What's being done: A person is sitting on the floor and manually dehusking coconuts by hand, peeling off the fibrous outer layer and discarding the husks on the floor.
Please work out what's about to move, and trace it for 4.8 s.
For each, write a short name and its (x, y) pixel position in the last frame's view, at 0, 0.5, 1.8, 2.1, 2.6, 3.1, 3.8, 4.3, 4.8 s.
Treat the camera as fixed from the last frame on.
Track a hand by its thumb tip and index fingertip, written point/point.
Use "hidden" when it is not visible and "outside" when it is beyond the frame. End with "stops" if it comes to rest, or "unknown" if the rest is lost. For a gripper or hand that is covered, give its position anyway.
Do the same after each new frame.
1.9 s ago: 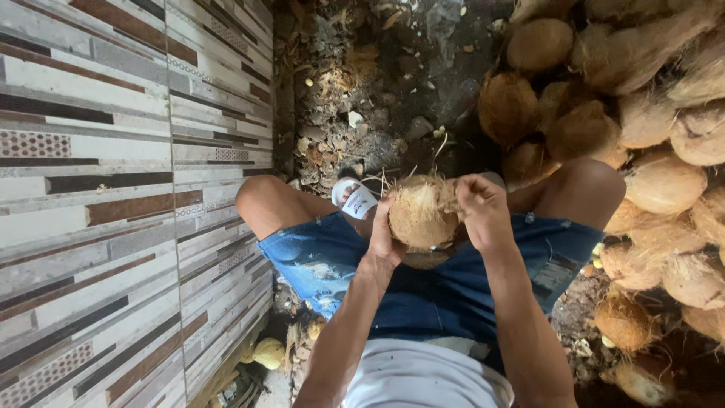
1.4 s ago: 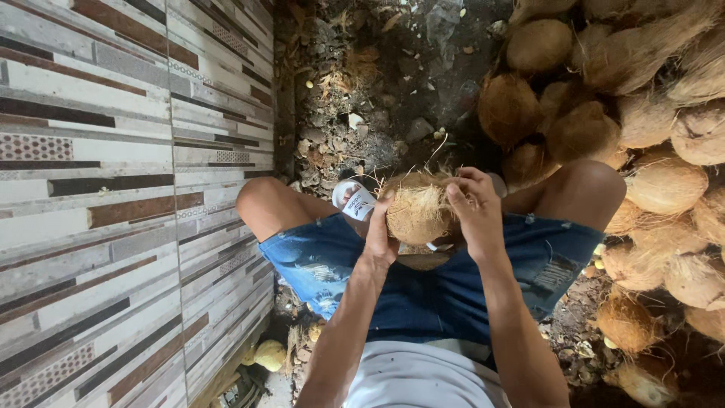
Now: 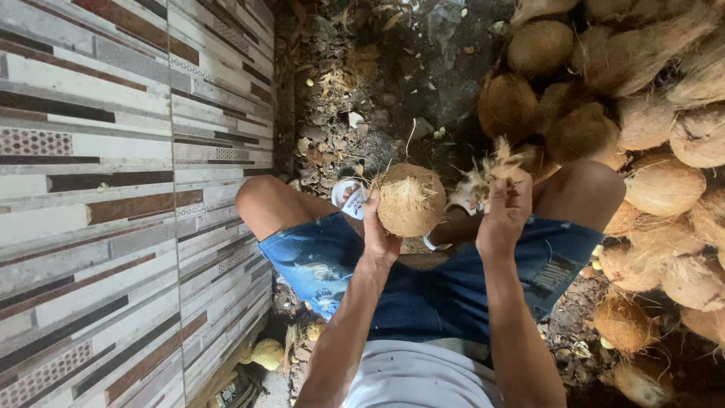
brown fibrous coconut: (410, 201) (413, 207) (416, 211) (416, 211) (419, 214) (419, 217) (415, 210) (405, 213) (403, 212)
tuft of coconut husk fibers: (489, 176) (459, 204) (462, 203) (462, 201) (463, 200) (457, 206) (459, 228) (456, 236) (456, 252)
left hand: (374, 184)/(394, 179) (392, 192)/(394, 186) (395, 195)/(397, 189) (395, 197)/(397, 193) (402, 198)/(398, 196) (400, 201)/(401, 196) (372, 225)/(393, 176) (380, 225)/(376, 176) (378, 214)/(376, 179)
right hand: (499, 181)/(519, 165) (436, 199)/(441, 187) (436, 199)/(442, 194) (436, 200)/(447, 190) (442, 196)/(447, 199) (439, 204)/(438, 209) (456, 194)/(436, 189) (461, 199)/(463, 232) (434, 227)/(462, 246)

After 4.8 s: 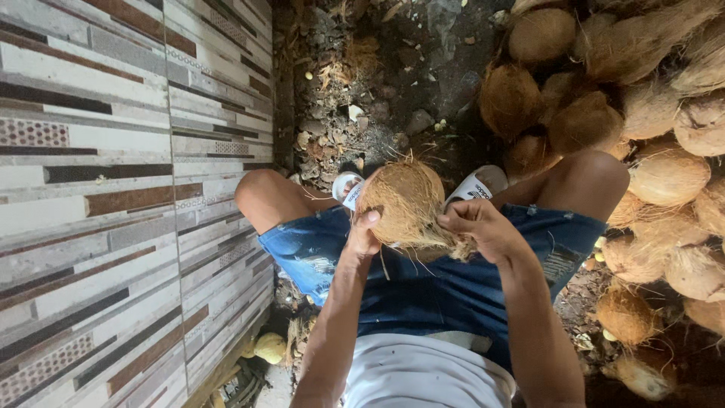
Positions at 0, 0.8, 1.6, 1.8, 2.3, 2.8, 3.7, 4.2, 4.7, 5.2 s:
tuft of coconut husk fibers: (458, 243) (453, 241) (449, 243) (437, 236) (460, 225) (459, 215) (454, 212) (467, 212) (456, 208) (463, 203)
left hand: (378, 206)/(376, 171) (371, 199)/(382, 172) (370, 201)/(375, 173) (364, 199)/(380, 177) (365, 188)/(394, 181) (372, 185)/(404, 183) (376, 183)/(403, 180) (367, 180)/(404, 180) (369, 182)/(404, 182) (379, 182)/(406, 181)
right hand: (435, 218)/(464, 236) (434, 215)/(464, 238) (427, 216)/(456, 242) (436, 204)/(451, 232) (442, 200)/(451, 231) (433, 210)/(429, 206) (463, 185)/(453, 187) (499, 174)/(482, 185) (426, 207)/(421, 191) (446, 189)/(441, 193)

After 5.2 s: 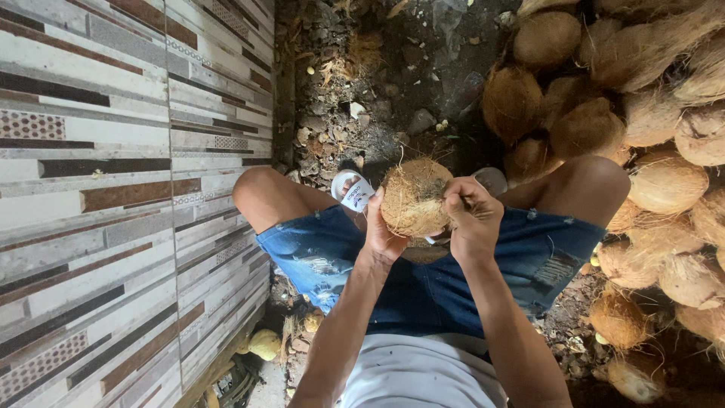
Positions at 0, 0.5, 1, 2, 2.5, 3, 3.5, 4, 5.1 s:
tuft of coconut husk fibers: (468, 207) (468, 207) (461, 204) (455, 217) (454, 217) (457, 220) (482, 211) (473, 210) (468, 205)
right hand: (451, 192)/(445, 196) (435, 203)/(437, 195) (450, 184)/(444, 195) (442, 189)/(448, 219) (464, 188)/(461, 217) (454, 191)/(451, 211) (482, 189)/(490, 172) (437, 205)/(441, 198) (436, 194)/(442, 199)

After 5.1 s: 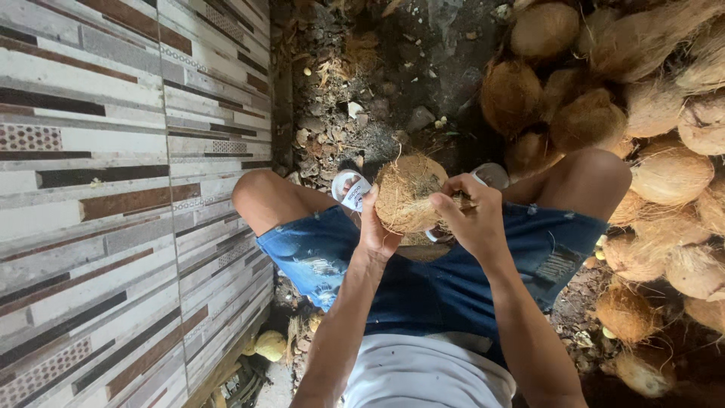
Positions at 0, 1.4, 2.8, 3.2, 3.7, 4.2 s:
right hand: (431, 192)/(437, 197) (425, 205)/(431, 188) (431, 193)/(435, 190) (457, 194)/(452, 197) (443, 203)/(451, 196) (449, 186)/(448, 208)

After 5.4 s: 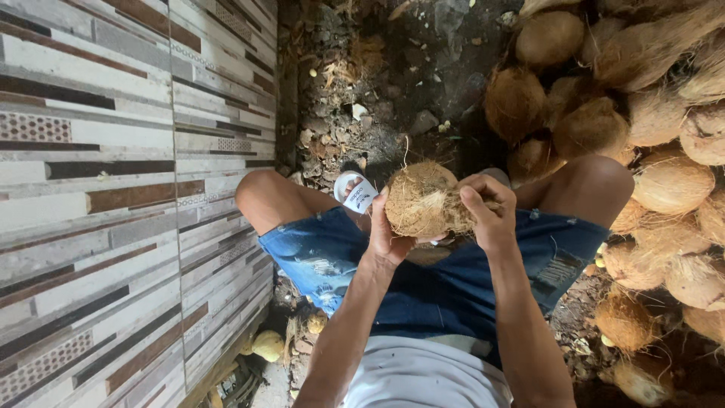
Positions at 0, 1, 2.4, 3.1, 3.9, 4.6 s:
tuft of coconut husk fibers: (471, 207) (483, 203) (478, 206) (478, 201) (490, 201) (470, 210)
right hand: (463, 185)/(463, 207) (461, 188)/(461, 191) (444, 189)/(447, 180) (456, 186)/(462, 190) (467, 189)/(466, 202) (441, 188)/(464, 206)

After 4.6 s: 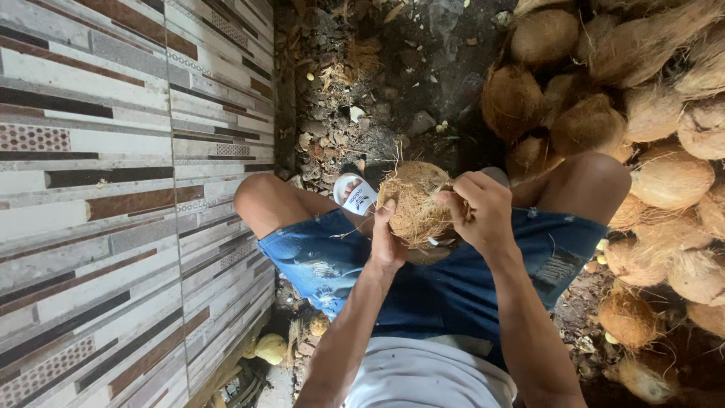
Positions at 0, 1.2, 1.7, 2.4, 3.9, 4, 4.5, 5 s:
brown fibrous coconut: (416, 203) (427, 213) (420, 208) (414, 208) stops
tuft of coconut husk fibers: (466, 210) (465, 230) (475, 203) (466, 200) (472, 200) (472, 198) (457, 209) (465, 197)
left hand: (391, 192)/(409, 185) (419, 203)/(407, 190) (400, 209)/(392, 195) (393, 199)/(389, 184) (398, 194)/(398, 181) (398, 195)/(394, 180) (396, 192)/(385, 184) (396, 196)/(393, 179)
right hand: (436, 189)/(459, 206) (449, 206)/(442, 217) (472, 175)/(454, 187) (437, 184)/(437, 185) (499, 173)/(484, 191) (496, 169)/(482, 176) (421, 196)/(425, 192) (486, 160)/(468, 172)

